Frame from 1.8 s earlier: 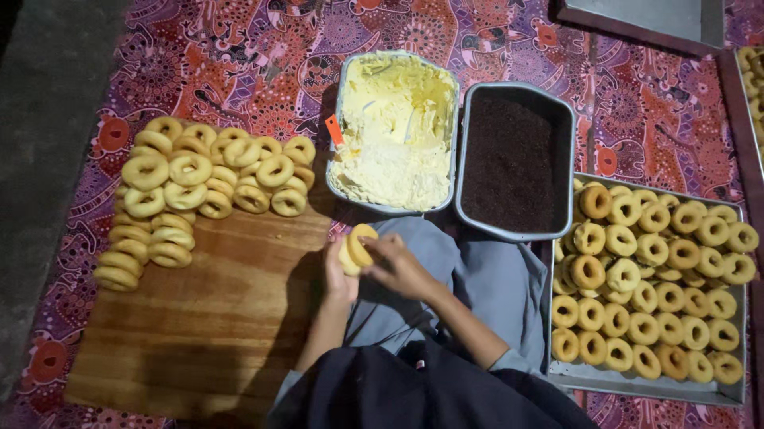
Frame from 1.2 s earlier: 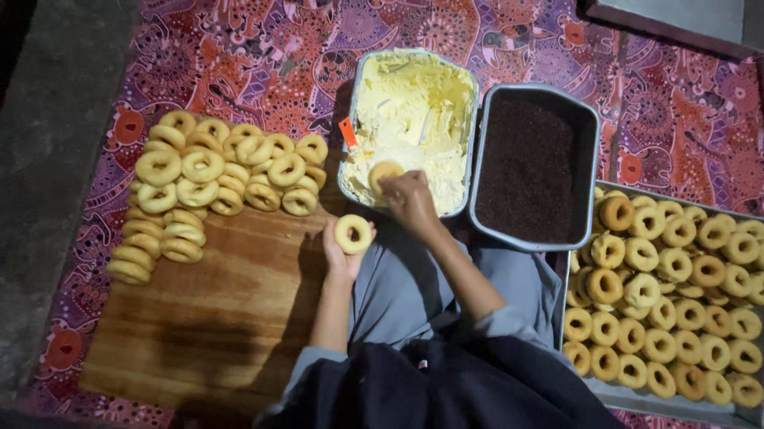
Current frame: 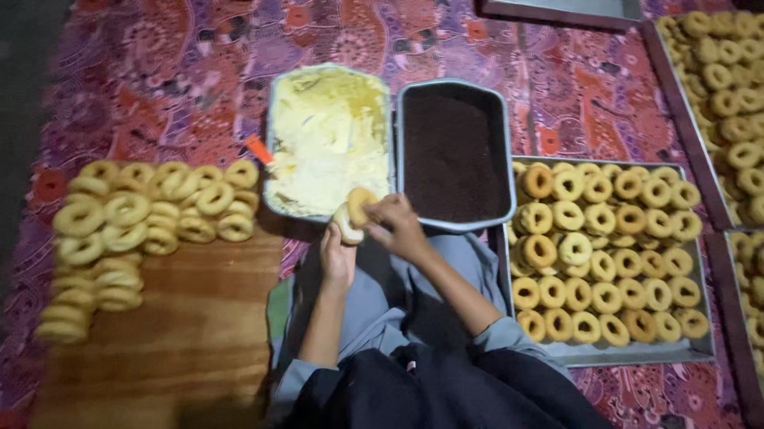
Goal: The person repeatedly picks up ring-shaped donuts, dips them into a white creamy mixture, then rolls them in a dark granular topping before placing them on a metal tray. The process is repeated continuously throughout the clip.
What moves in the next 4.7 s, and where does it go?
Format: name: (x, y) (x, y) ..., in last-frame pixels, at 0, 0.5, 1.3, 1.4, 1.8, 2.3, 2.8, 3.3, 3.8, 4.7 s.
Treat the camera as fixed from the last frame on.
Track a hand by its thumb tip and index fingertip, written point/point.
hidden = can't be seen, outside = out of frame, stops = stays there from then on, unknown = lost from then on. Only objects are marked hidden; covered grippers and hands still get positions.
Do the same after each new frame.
golden ring donut: (361, 206) (482, 190) (578, 224) (610, 238) (607, 258) (599, 249) stops
golden ring donut: (346, 225) (438, 188) (567, 236) (596, 249) hidden hidden hidden hidden hidden hidden
golden ring donut: (215, 198) (215, 198) (215, 198) (215, 198) (215, 198) (215, 198) (218, 257) (221, 255) (318, 261) (279, 209)
golden ring donut: (235, 226) (235, 226) (235, 226) (235, 226) (235, 226) (224, 240) (197, 276) (249, 275) (308, 274) (282, 234)
left hand: (330, 224)/(343, 209) (440, 192)/(434, 181) (429, 204)/(417, 184) (389, 216)/(379, 203) (247, 262)/(218, 267) (241, 230)/(221, 241) (209, 270)/(187, 277) (253, 259)/(231, 251) (292, 264)/(305, 246) (258, 232)/(279, 221)
right hand: (377, 221)/(377, 204) (498, 195)/(491, 183) (588, 233)/(586, 223) (623, 250)/(619, 244) (613, 259)/(623, 271) (475, 219)/(488, 209) (435, 235)/(442, 222) (402, 251)/(405, 237) (321, 259)/(322, 235) (294, 226)/(290, 211)

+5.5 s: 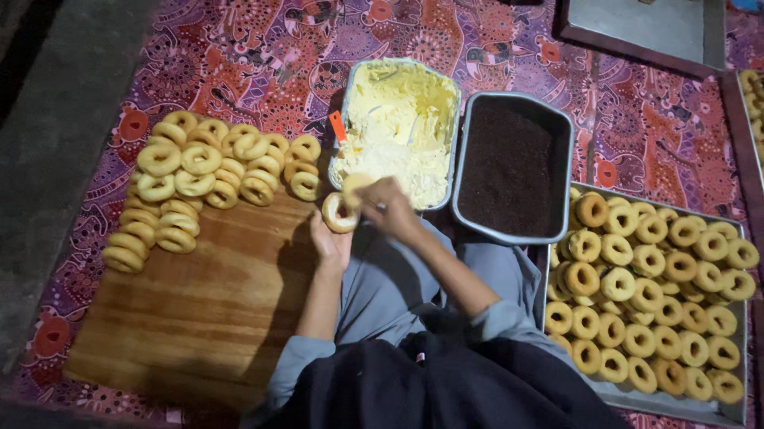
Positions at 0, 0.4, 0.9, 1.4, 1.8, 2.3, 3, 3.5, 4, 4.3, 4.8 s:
golden ring donut: (357, 189) (385, 214) (528, 195) (535, 188) (549, 208) (680, 301) stops
golden ring donut: (339, 213) (364, 211) (476, 201) (491, 194) (530, 216) hidden hidden hidden hidden hidden hidden
golden ring donut: (306, 186) (306, 186) (306, 186) (306, 186) (306, 186) (306, 186) (352, 228) (385, 257) (373, 255) (366, 163) (374, 166)
golden ring donut: (300, 172) (300, 172) (300, 172) (300, 172) (300, 172) (300, 172) (358, 234) (399, 278) (358, 249) (338, 236) (341, 211)
left hand: (316, 212)/(334, 199) (351, 215)/(368, 203) (476, 205)/(473, 202) (482, 195)/(492, 192) (509, 202)/(508, 195) (353, 241)/(346, 233) (300, 177)/(276, 189) (376, 260)/(375, 249) (348, 249)/(363, 239) (314, 232)/(331, 222) (319, 208)/(337, 198)
right hand: (363, 206)/(362, 196) (398, 232)/(394, 213) (518, 202)/(520, 193) (534, 208)/(540, 190) (567, 215)/(559, 209) (691, 301)/(686, 300) (621, 281)/(637, 277) (411, 265)/(409, 250) (380, 275)/(379, 251) (369, 189)/(366, 174) (366, 193)/(368, 177)

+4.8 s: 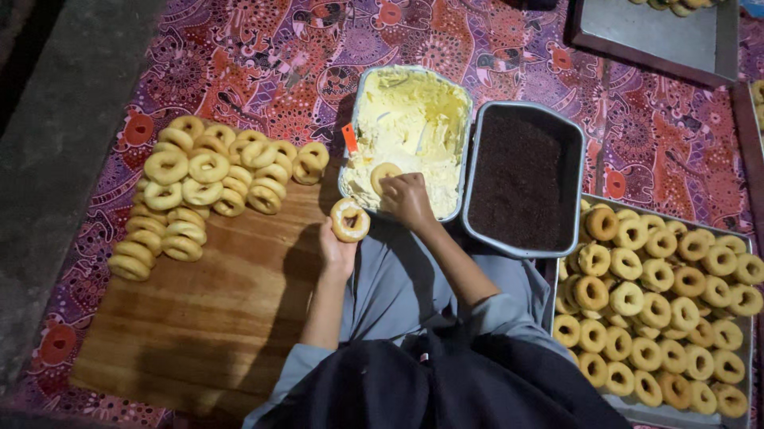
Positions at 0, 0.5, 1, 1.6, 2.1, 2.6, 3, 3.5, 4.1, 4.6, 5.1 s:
golden ring donut: (386, 179) (371, 198) (411, 227) (526, 217) (532, 206) (626, 257) (717, 328) (704, 334) stops
golden ring donut: (349, 220) (348, 226) (373, 231) (503, 207) (496, 209) (634, 263) hidden hidden hidden hidden hidden
golden ring donut: (313, 157) (313, 157) (313, 157) (313, 157) (313, 157) (313, 157) (313, 157) (313, 157) (341, 216) (371, 276) (403, 270)
golden ring donut: (306, 173) (306, 173) (306, 173) (306, 173) (306, 173) (306, 173) (306, 173) (306, 173) (349, 220) (393, 268) (387, 268)
left hand: (327, 218)/(346, 207) (323, 228)/(341, 213) (357, 232)/(375, 220) (495, 223)/(488, 219) (485, 205)/(498, 203) (521, 212)/(511, 183) (401, 239)/(394, 221) (297, 223)/(275, 218) (321, 190)/(308, 173) (345, 269)/(368, 259) (375, 259)/(394, 255)
right hand: (377, 206)/(380, 190) (372, 217)/(376, 206) (411, 256)/(405, 234) (538, 222)/(534, 217) (546, 222)/(556, 210) (650, 270)/(640, 260) (739, 331)/(736, 332) (715, 337)/(736, 354) (584, 282)/(600, 280) (426, 268)/(421, 256) (406, 284)/(412, 266)

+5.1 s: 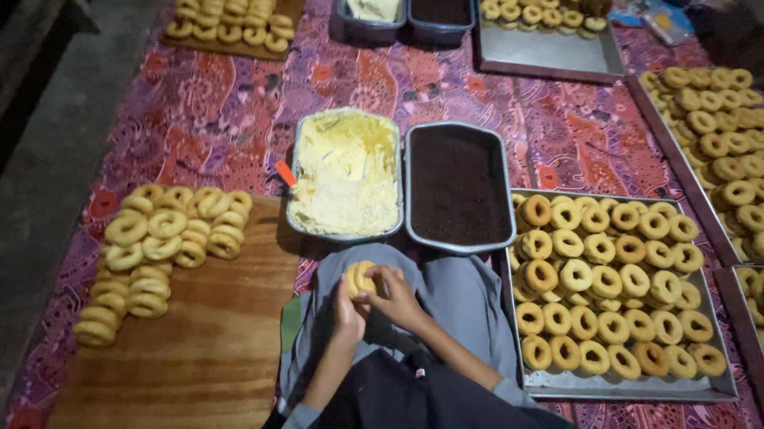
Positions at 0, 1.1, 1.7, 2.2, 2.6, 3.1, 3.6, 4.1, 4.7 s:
golden ring donut: (364, 278) (310, 242) (338, 235) (445, 211) (475, 217) (458, 198) (708, 290) (702, 276) (688, 262)
golden ring donut: (352, 281) (311, 259) (325, 244) (401, 233) (441, 213) (449, 214) (684, 302) hidden hidden
left hand: (342, 276)/(361, 270) (296, 253)/(311, 241) (317, 253)/(323, 238) (394, 230)/(401, 228) (439, 211)/(437, 211) (441, 206)/(451, 201) (402, 222)/(399, 212) (351, 241)/(347, 231) (310, 258)/(303, 247)
right hand: (368, 290)/(371, 272) (328, 251)/(318, 239) (349, 254)/(338, 238) (437, 220)/(443, 215) (488, 221)/(481, 209) (478, 202)/(489, 188) (708, 300)/(703, 295) (709, 282)/(708, 289) (600, 386)/(598, 391)

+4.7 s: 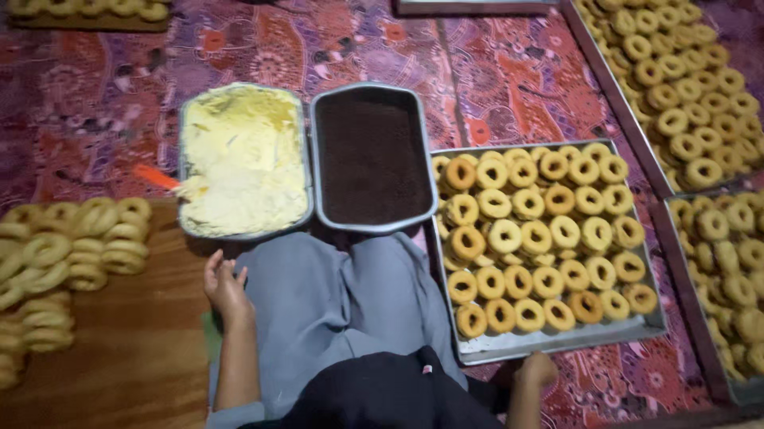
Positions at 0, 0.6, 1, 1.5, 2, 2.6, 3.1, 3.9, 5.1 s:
golden ring donut: (47, 251) (47, 251) (44, 244) (154, 264) (201, 238) (215, 211) (207, 245) (382, 181) (474, 242)
golden ring donut: (44, 278) (44, 278) (90, 282) (144, 288) (209, 273) (214, 251) (223, 255) (363, 189) (482, 256)
metal tray of donuts: (543, 247) (536, 231) (538, 218) stops
left hand: (228, 264)/(220, 254) (114, 321)/(111, 325) (50, 243)/(14, 287) (165, 279)/(142, 286) (198, 264)/(219, 255) (201, 253)/(221, 239) (216, 245)/(236, 230) (354, 191)/(363, 189) (162, 329)/(162, 312)
right hand: (540, 343)/(539, 347) (525, 332)/(540, 340) (525, 298)/(555, 305) (267, 260)/(276, 234) (228, 253)/(218, 240) (232, 237)/(221, 226) (243, 247)/(233, 237) (393, 197)/(390, 186) (391, 144)/(398, 137)

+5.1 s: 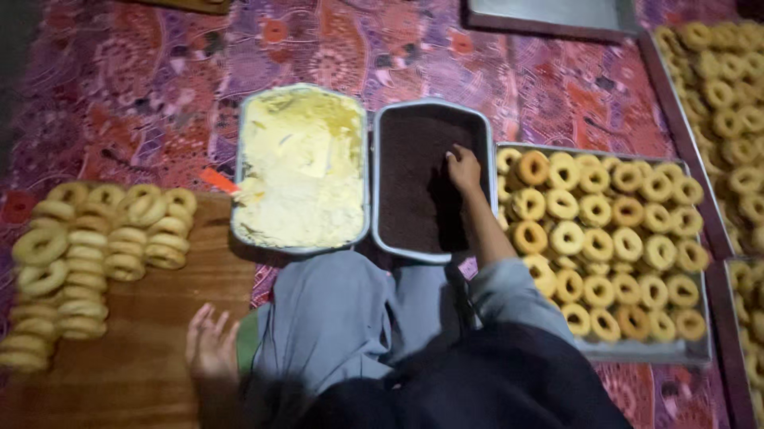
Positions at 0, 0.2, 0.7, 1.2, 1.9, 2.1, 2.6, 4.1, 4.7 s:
golden ring donut: (165, 256) (165, 256) (165, 256) (148, 248) (301, 269) (321, 248) (252, 218) (263, 208) (401, 204)
golden ring donut: (168, 242) (168, 242) (168, 242) (154, 230) (290, 282) (299, 280) (255, 257) (236, 249) (366, 232)
left hand: (207, 328)/(205, 309) (157, 352)/(161, 336) (181, 292)/(180, 286) (169, 237)/(137, 241) (303, 286)/(277, 273) (287, 266)/(285, 261) (230, 250)/(257, 240) (219, 255)/(236, 237) (350, 226)/(362, 219)
right hand: (449, 153)/(455, 146) (405, 146)/(412, 141) (439, 162)/(447, 161) (459, 223)/(461, 205) (336, 264)/(337, 247) (322, 260)/(324, 244) (265, 239)/(256, 226) (269, 224)/(258, 213) (403, 215)/(403, 203)

